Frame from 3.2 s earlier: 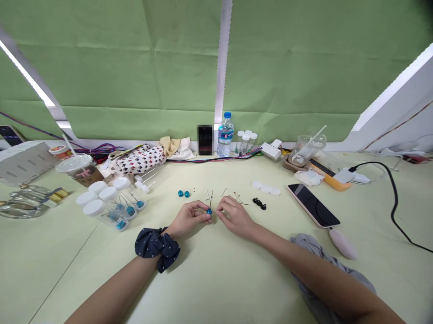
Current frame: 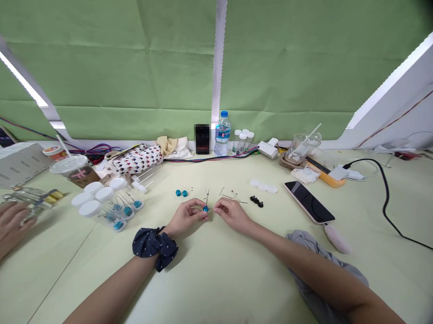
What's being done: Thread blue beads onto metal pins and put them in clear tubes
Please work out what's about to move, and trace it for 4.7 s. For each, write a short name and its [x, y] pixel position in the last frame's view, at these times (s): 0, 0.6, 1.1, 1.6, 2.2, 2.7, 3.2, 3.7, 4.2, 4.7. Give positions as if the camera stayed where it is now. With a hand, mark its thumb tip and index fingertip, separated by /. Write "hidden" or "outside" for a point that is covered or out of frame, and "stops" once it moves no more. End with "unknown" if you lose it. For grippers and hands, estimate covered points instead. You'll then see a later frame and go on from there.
small metal hex key: [212, 209] [216, 212] [221, 210] [221, 210] [221, 210] hidden hidden hidden hidden hidden
small black knob piece: [256, 201] [256, 201] hidden hidden hidden [217, 211] stops
left hand: [208, 214]/[207, 209] [203, 203]/[205, 199] [202, 204]/[203, 199] [204, 206]/[204, 201] [206, 208]/[207, 203] [208, 214]/[209, 208] stops
right hand: [215, 209]/[217, 213] [219, 212]/[218, 215] [247, 194]/[248, 191] [257, 197]/[251, 196] [228, 197]/[234, 197] [217, 219]/[215, 213] [215, 217]/[214, 212] stops

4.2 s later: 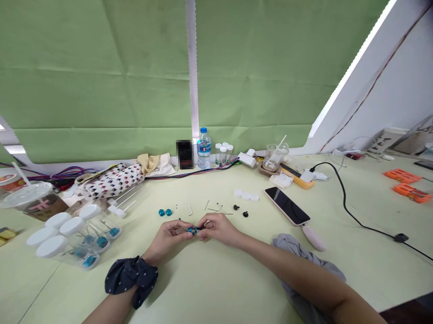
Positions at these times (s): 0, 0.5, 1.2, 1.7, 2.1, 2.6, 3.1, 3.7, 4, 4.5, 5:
right hand: [200, 235]/[200, 230] [200, 234]/[199, 229] [200, 237]/[200, 231] [199, 236]/[199, 229] [199, 235]/[200, 228] [200, 234]/[201, 224] [200, 228]/[200, 223] stops

